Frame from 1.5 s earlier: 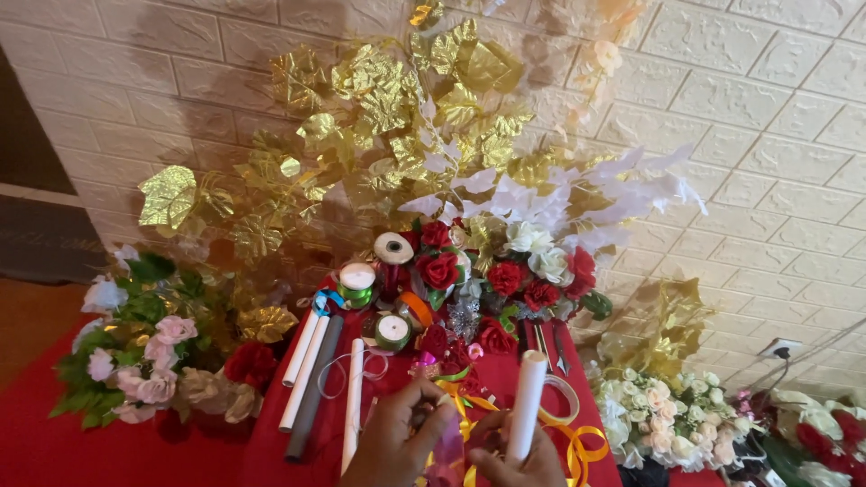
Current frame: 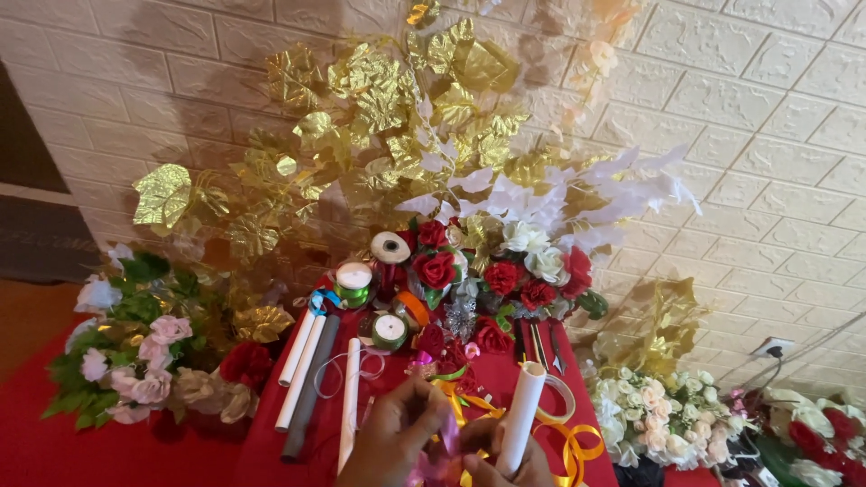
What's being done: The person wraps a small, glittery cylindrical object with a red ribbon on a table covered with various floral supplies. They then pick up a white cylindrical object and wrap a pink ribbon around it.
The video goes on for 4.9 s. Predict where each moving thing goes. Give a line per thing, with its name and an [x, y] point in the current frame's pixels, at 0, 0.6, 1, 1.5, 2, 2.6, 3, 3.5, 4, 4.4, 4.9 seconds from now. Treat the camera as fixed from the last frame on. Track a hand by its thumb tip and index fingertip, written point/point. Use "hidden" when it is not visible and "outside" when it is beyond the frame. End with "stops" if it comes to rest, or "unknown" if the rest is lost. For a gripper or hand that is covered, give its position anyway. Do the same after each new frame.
white tube: [518, 422] [516, 407] [500, 393] [470, 404] [465, 410] [463, 411] [461, 414] [467, 420] [468, 427] [469, 427] [474, 430]
pink ribbon: [445, 444] [459, 445] [428, 437] [431, 447] [434, 448] [433, 449] [435, 450] [444, 464] hidden hidden hidden
left hand: [449, 401]/[448, 419] [463, 413]/[461, 409] [439, 401]/[442, 399] [441, 396]/[444, 396] [437, 389]/[436, 390] [437, 390]/[435, 391] [437, 389]/[430, 392] [461, 405]/[451, 408] [467, 406]/[454, 414] [463, 409]/[451, 419] [465, 415]/[457, 422]
right hand: [462, 457]/[479, 442] [468, 440]/[478, 427] [496, 418]/[496, 407] [471, 438]/[481, 410] [458, 434]/[465, 411] [458, 440]/[463, 421] [458, 440]/[466, 424] [463, 446]/[468, 403] [469, 436]/[468, 397] [466, 454]/[470, 395] [489, 464]/[475, 392]

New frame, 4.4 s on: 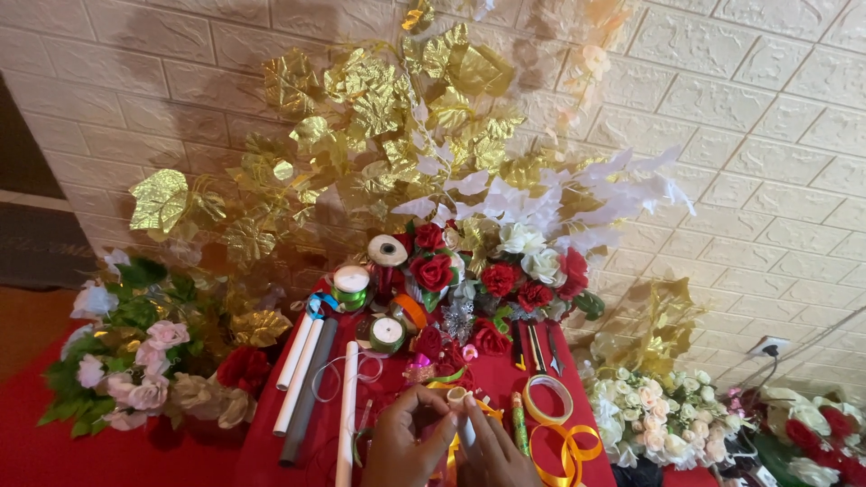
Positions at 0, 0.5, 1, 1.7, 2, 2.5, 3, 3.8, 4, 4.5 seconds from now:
white tube: [467, 430] [472, 433] [472, 432] [471, 441] [468, 436] [465, 436] [476, 435] [474, 448] [471, 443] [435, 413]
pink ribbon: hidden hidden [462, 427] [459, 428] [458, 429] [456, 431] [473, 425] [469, 428] [467, 428] [404, 407]
left hand: [461, 413]/[448, 422] [463, 418]/[454, 426] [466, 421]/[456, 428] [471, 427]/[459, 431] [458, 433]/[456, 431] [461, 419]/[451, 426] [472, 422]/[459, 430] [470, 427]/[455, 414] [468, 430]/[475, 404] [402, 375]/[403, 365]
right hand: [464, 457]/[468, 398] [487, 467]/[472, 395] [456, 440]/[472, 397] [457, 460]/[471, 415] [457, 460]/[472, 403] [461, 437]/[463, 402] [469, 443]/[479, 405] [477, 444]/[484, 395] [476, 447]/[481, 395] [452, 463]/[460, 433]

